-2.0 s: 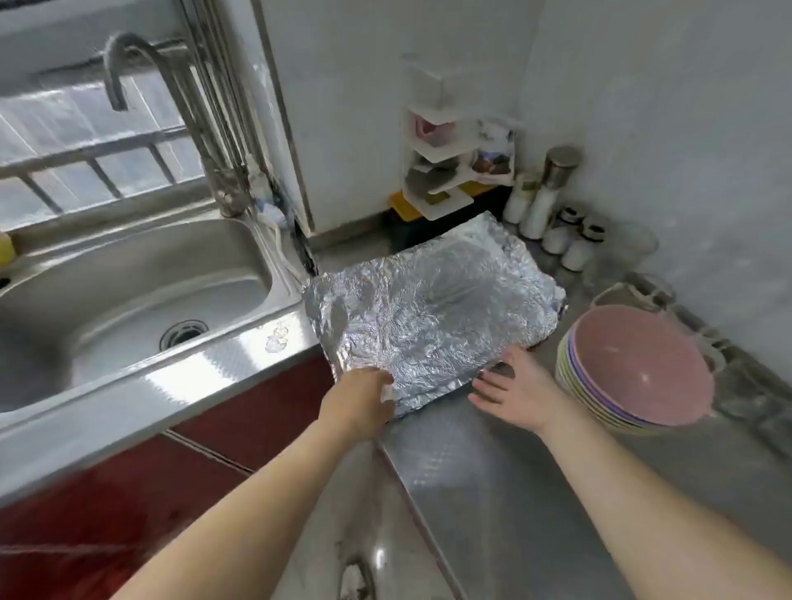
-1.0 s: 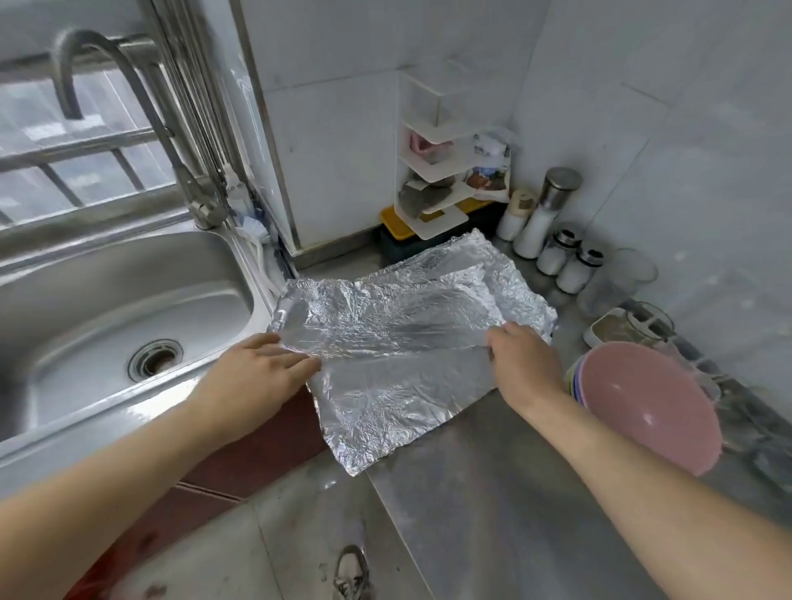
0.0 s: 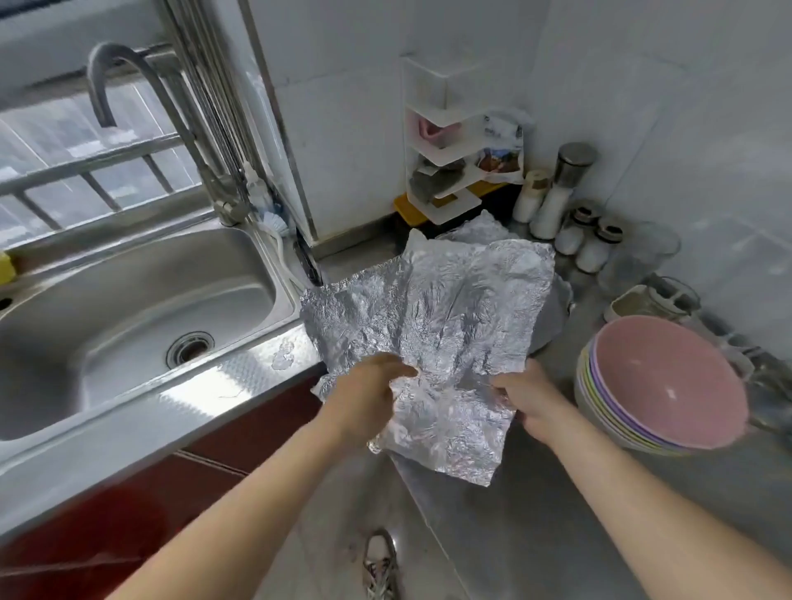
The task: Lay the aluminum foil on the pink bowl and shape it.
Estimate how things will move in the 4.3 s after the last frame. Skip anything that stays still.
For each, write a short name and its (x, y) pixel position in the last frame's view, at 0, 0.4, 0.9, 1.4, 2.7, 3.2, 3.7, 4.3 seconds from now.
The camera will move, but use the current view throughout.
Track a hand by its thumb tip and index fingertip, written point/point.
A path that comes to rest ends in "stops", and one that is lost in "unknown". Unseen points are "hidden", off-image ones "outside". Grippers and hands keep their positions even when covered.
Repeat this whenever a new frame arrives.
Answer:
aluminum foil sheet: (458, 346) (442, 349) (410, 357) (408, 337) (417, 324) stops
left hand: (375, 388)/(416, 367) (320, 367)/(363, 323) (297, 387)/(330, 368) (325, 386)/(332, 378) (368, 345)/(362, 337) (415, 397)/(422, 392) (346, 328)/(333, 318) (354, 351)/(337, 360)
right hand: (496, 386)/(491, 372) (506, 390)/(507, 384) (516, 393)/(488, 373) (503, 401)/(491, 393) (484, 353)/(495, 341) (434, 386)/(437, 386) (412, 387)/(441, 367) (411, 388)/(442, 364)

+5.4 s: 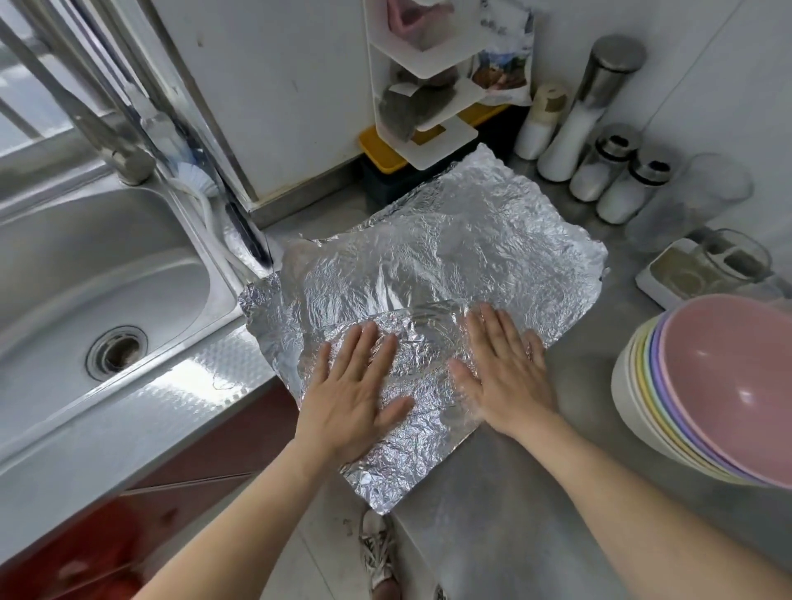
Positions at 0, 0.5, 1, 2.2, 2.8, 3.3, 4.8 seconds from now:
aluminum foil sheet: (402, 334) (394, 319) (376, 311) (286, 161) (448, 357) (435, 359) (466, 460)
pink bowl: (740, 387) (740, 387) outside (497, 399) hidden hidden hidden
left hand: (411, 393)/(391, 332) (422, 420)/(420, 360) (388, 391)/(402, 359) (310, 359)/(275, 275) (464, 474)/(448, 399) (352, 415)/(284, 382) (424, 535)/(336, 450)
right hand: (458, 357)/(478, 308) (437, 385)/(449, 330) (620, 378)/(658, 316) (502, 449)/(466, 434) (564, 412)/(580, 412) (560, 377)/(583, 356) (587, 501)/(585, 405)

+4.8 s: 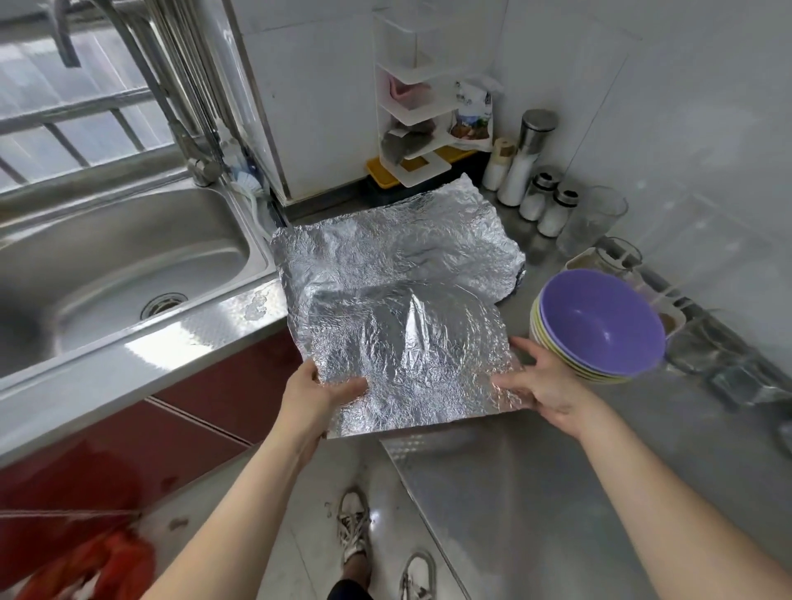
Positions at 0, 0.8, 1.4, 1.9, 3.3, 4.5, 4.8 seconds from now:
left hand: (374, 383)/(326, 354) (428, 412)/(432, 393) (427, 402)/(422, 403) (449, 393)/(443, 395) (443, 419)/(445, 398) (446, 410)/(439, 411) (483, 396)/(473, 404)
right hand: (487, 387)/(499, 339) (515, 342)/(512, 336) (483, 374)/(509, 346) (452, 394)/(452, 389) (468, 410)/(467, 402) (473, 398)/(463, 400) (499, 381)/(482, 376)

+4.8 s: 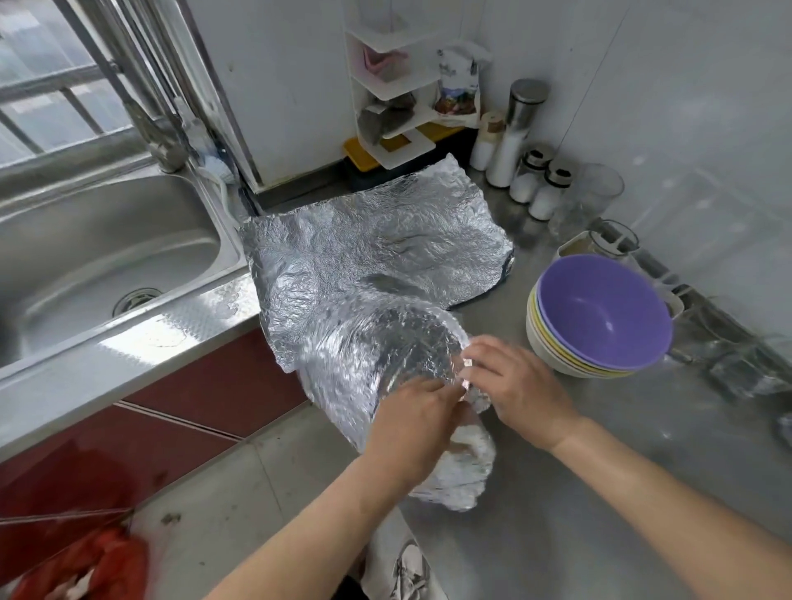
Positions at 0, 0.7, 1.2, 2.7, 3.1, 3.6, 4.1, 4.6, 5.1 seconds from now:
aluminum foil sheet: (396, 371) (401, 366) (396, 357) (412, 357) (415, 357) (417, 366) (417, 362) (417, 359) (409, 356)
left hand: (464, 400)/(455, 407) (438, 420)/(437, 410) (431, 413)/(424, 408) (437, 413)/(433, 411) (417, 416)/(408, 420) (427, 426)/(425, 412) (427, 413)/(426, 404) (454, 418)/(440, 419) (459, 408)/(448, 413)
right hand: (485, 380)/(466, 375) (464, 410)/(453, 401) (448, 408)/(445, 399) (464, 401)/(456, 394) (452, 412)/(444, 416) (462, 419)/(458, 407) (473, 391)/(467, 401) (471, 405)/(466, 401) (480, 385)/(465, 386)

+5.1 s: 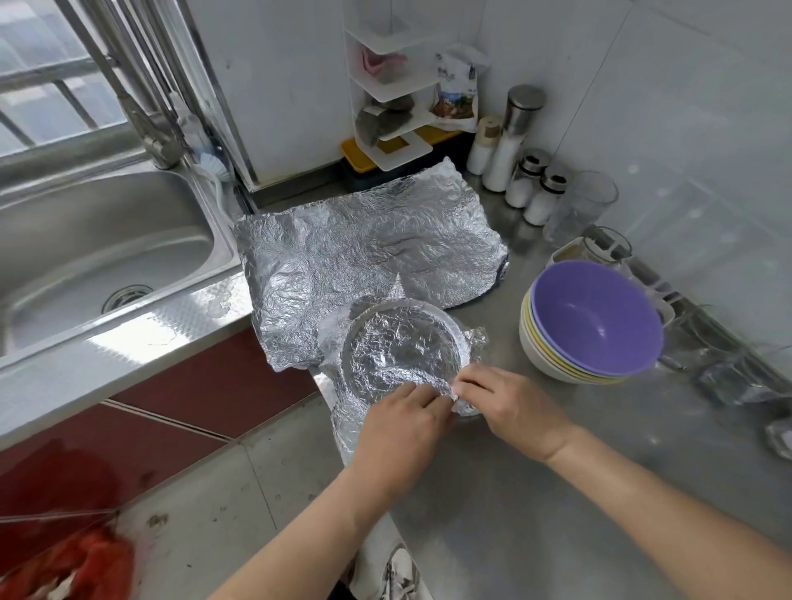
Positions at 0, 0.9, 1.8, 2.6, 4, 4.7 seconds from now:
aluminum foil sheet: (402, 359) (402, 356) (403, 362) (405, 360) (398, 381) (418, 379)
left hand: (451, 411)/(440, 416) (423, 414)/(407, 411) (442, 414)/(422, 425) (422, 418)/(400, 426) (377, 438)/(375, 435) (405, 439)/(404, 447)
right hand: (473, 389)/(458, 390) (455, 400)/(443, 408) (464, 398)/(452, 400) (452, 406)/(445, 409) (410, 447)/(414, 444) (471, 431)/(457, 429)

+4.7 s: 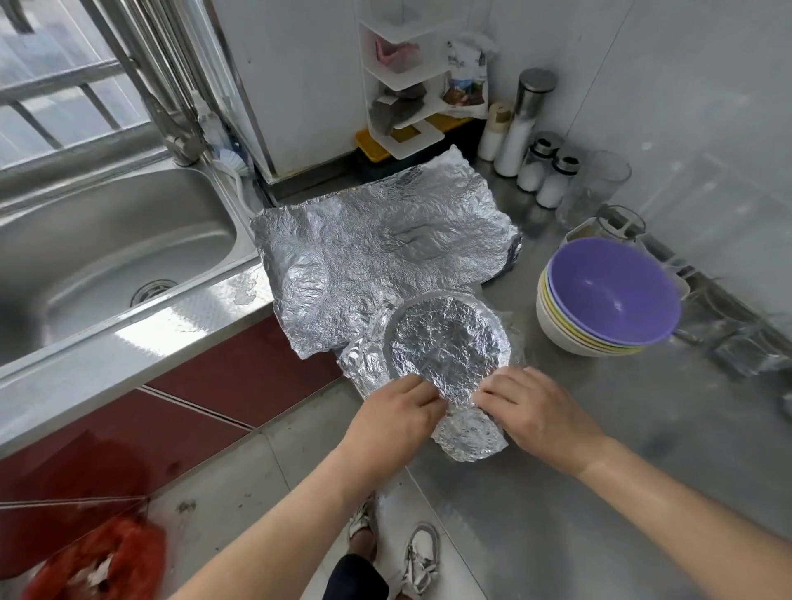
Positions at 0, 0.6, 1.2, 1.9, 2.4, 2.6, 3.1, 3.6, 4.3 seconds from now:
aluminum foil sheet: (442, 354) (424, 345) (397, 327) (405, 328) (409, 329) (413, 331) (413, 333) (418, 330) (423, 338)
left hand: (431, 411)/(431, 418) (427, 405)/(422, 416) (421, 383)/(411, 385) (443, 369)/(433, 381) (456, 362)/(445, 376) (464, 360)/(455, 374) (470, 360)/(462, 372) (481, 357)/(471, 372) (382, 306)/(364, 283)
right hand: (495, 401)/(481, 400) (488, 373)/(487, 388) (467, 349)/(452, 335) (471, 348)/(473, 336) (473, 350)/(467, 334) (478, 351)/(471, 329) (468, 361)/(479, 326) (482, 334)/(480, 325) (481, 325)/(487, 313)

